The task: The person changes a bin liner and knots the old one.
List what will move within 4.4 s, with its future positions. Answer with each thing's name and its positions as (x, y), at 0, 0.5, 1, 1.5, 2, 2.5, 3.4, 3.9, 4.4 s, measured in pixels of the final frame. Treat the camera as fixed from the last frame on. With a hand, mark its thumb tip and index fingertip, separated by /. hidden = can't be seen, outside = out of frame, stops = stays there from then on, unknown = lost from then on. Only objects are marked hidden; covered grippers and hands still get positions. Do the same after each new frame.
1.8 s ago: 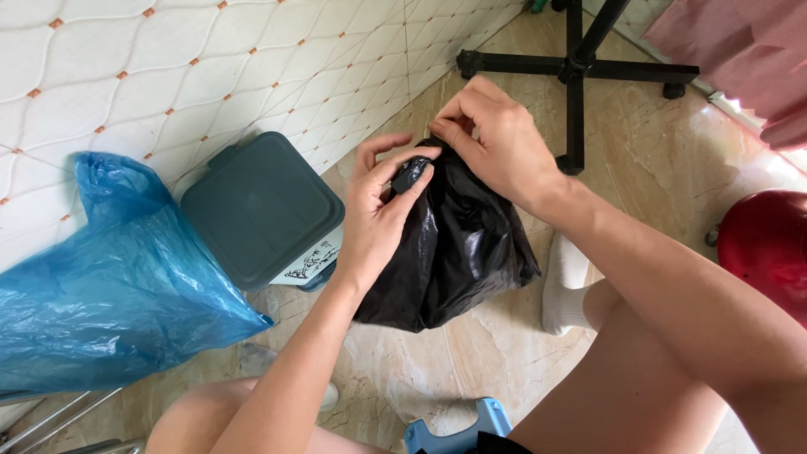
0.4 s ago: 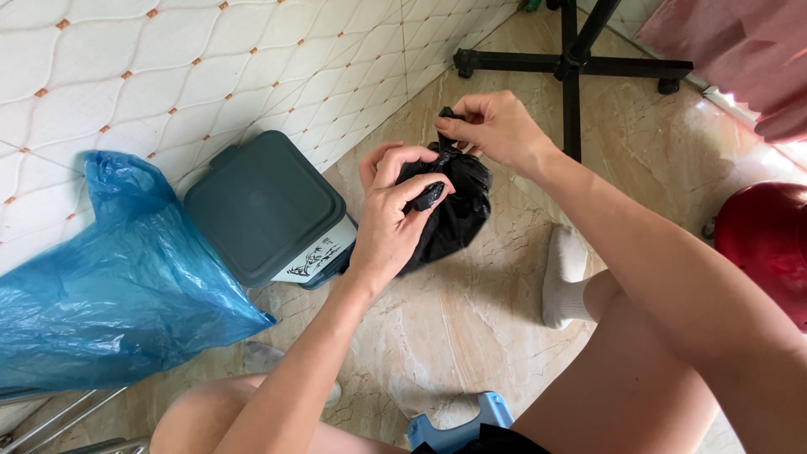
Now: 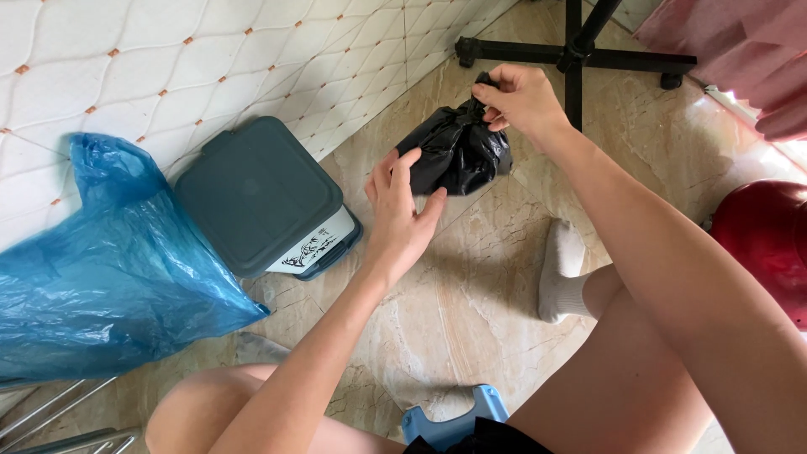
black trash bag: (459, 149) (506, 133) (484, 169) (331, 227) stops
blue plastic bin liner: (113, 284) (113, 284) (113, 284) (113, 284) (113, 284) (113, 284) (113, 284) (113, 284) (135, 261)
teal pedal bin lid: (257, 195) (257, 195) (257, 195) (257, 195) (257, 195) (232, 189) (124, 136) (92, 128) (92, 128)
left hand: (446, 197)/(422, 149) (486, 216)/(461, 197) (446, 216)/(425, 201) (329, 210)/(311, 196) (198, 235)/(187, 222) (179, 256)/(190, 260) outside/(32, 199) outside/(20, 240) outside
right hand: (473, 90)/(476, 97) (491, 187)/(502, 164) (480, 190)/(483, 164) (354, 201)/(353, 169) (238, 233)/(230, 192) (248, 172)/(273, 161) (208, 72)/(212, 97) (126, 208)/(140, 206) (126, 253)/(156, 226)

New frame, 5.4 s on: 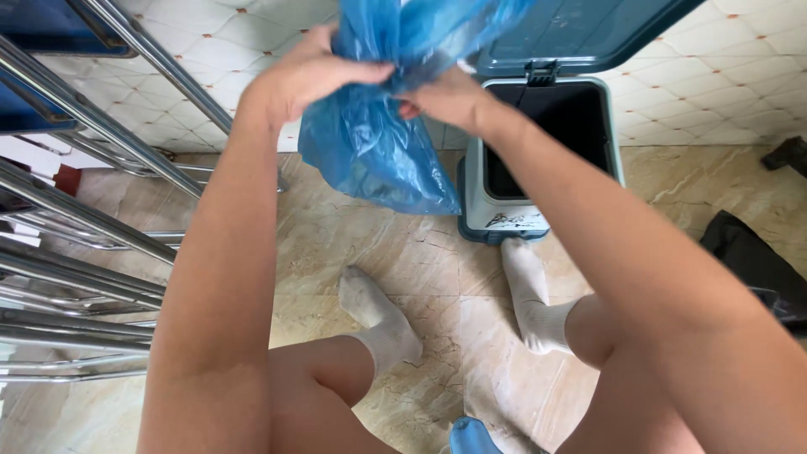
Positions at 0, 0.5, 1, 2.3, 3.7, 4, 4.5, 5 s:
blue plastic bin liner: (378, 113) (497, 92) (584, 114) (681, 171) (568, 173) (571, 170) (553, 157) (532, 154)
right hand: (389, 89)/(388, 86) (550, 159)/(557, 76) (657, 114)/(655, 111) outside (660, 178)/(651, 163) (677, 139)/(645, 121) (636, 158)/(623, 112) (633, 145)/(607, 99)

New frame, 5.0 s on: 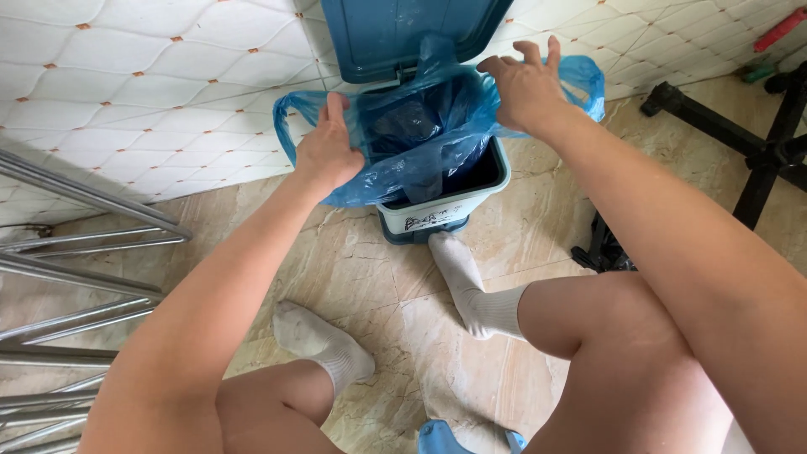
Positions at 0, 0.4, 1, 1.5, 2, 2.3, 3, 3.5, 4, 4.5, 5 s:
left hand: (352, 152)/(341, 104) (341, 140)/(348, 77) (356, 154)/(351, 117) (333, 166)/(331, 168) (373, 267)/(361, 249) (360, 267)/(369, 231) (354, 222)/(358, 210) (359, 151)/(360, 155) (322, 140)/(319, 119) (407, 187)/(394, 173) (416, 213)/(411, 179)
right hand: (516, 107)/(482, 66) (500, 102)/(473, 53) (494, 94)/(463, 74) (513, 102)/(513, 88) (552, 173)/(545, 170) (531, 192)/(527, 189) (499, 160)/(493, 158) (505, 112)/(491, 113) (505, 104)/(510, 97) (426, 203)/(415, 183) (460, 195)/(451, 190)

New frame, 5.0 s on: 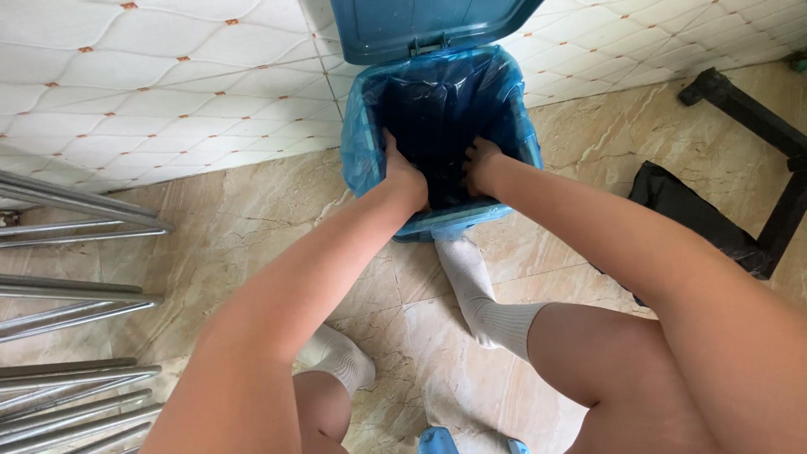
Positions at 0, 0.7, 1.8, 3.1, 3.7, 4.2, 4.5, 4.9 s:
blue plastic bin liner: (439, 132) (436, 129) (440, 138) (442, 139) (447, 138) (456, 138) (453, 136) (441, 139)
left hand: (427, 212)/(422, 174) (495, 159)/(478, 157) (421, 200)/(419, 185) (348, 102)/(351, 116) (369, 167)/(360, 139) (351, 130)/(378, 136) (365, 157)/(371, 142) (339, 163)/(338, 151)
right hand: (473, 192)/(463, 186) (482, 105)/(490, 92) (454, 166)/(448, 152) (404, 206)/(404, 198) (401, 208)/(404, 211) (383, 133)/(381, 127) (407, 201)/(404, 188) (385, 127)/(392, 141)

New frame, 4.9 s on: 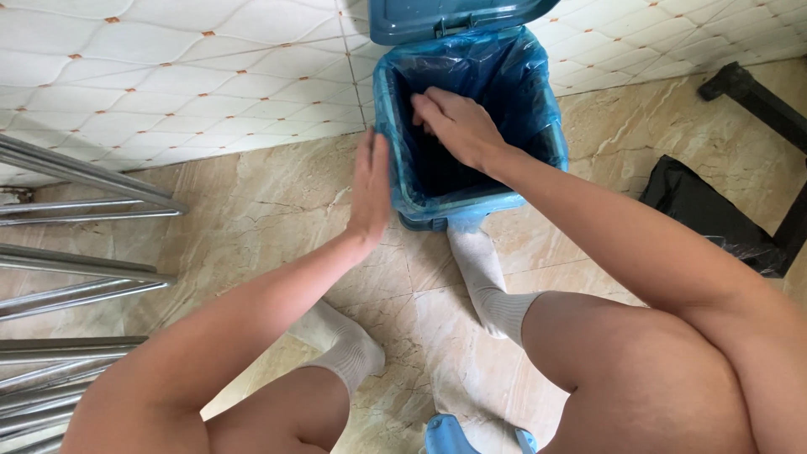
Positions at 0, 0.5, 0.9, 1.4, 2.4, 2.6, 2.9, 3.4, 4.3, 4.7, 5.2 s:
blue plastic bin liner: (469, 124) (467, 128) (469, 124) (478, 115) (460, 130) (451, 134) (441, 134) (471, 138) (469, 132) (474, 128) (479, 112)
left hand: (372, 139)/(367, 131) (428, 189)/(395, 143) (443, 234)/(391, 161) (445, 171)/(444, 168) (510, 174)/(499, 146) (513, 182)/(501, 154) (490, 190)/(487, 187) (469, 124)/(514, 74) (428, 95)/(447, 44) (426, 94)/(444, 47) (466, 198)/(449, 191)
right hand: (416, 109)/(420, 124) (380, 68)/(395, 74) (409, 149)/(411, 138) (457, 190)/(459, 189) (557, 126)/(532, 114) (533, 154)/(509, 150) (509, 172)/(499, 162) (528, 75)/(539, 54) (509, 77)/(500, 24) (516, 76)/(516, 21) (498, 194)/(495, 184)

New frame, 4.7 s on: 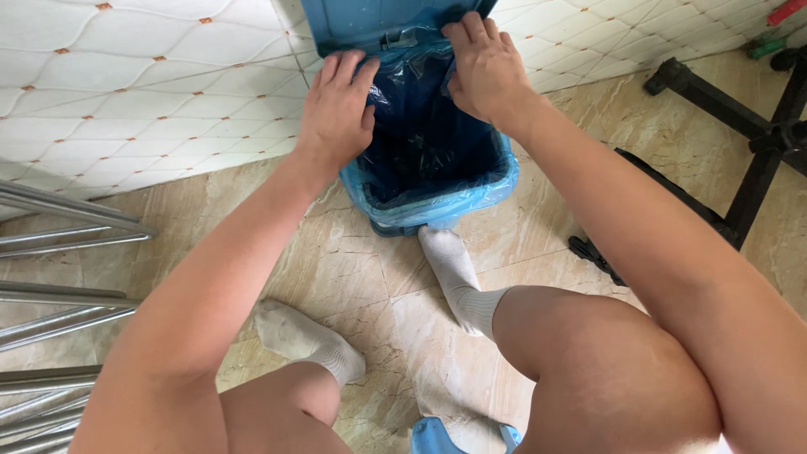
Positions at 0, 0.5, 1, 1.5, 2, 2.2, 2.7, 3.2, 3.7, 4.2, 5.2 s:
blue plastic bin liner: (422, 136) (420, 123) (413, 127) (415, 129) (410, 131) (405, 128) (411, 118) (409, 124) (407, 127) (411, 123) (404, 115)
left hand: (368, 109)/(378, 61) (418, 208)/(404, 202) (441, 210)/(444, 173) (382, 229)/(387, 166) (334, 198)/(359, 162) (347, 159)/(365, 159) (399, 179)/(395, 161) (386, 184)/(385, 160) (378, 133)/(365, 105) (346, 118)/(307, 56) (343, 115)/(301, 59)
right hand: (458, 80)/(449, 27) (449, 201)/(447, 190) (503, 194)/(485, 159) (479, 207)/(475, 173) (418, 211)/(412, 190) (421, 176)/(419, 177) (441, 179)/(427, 163) (446, 166)/(437, 157) (427, 121)/(421, 110) (456, 72)/(442, 32) (416, 147)/(394, 135)

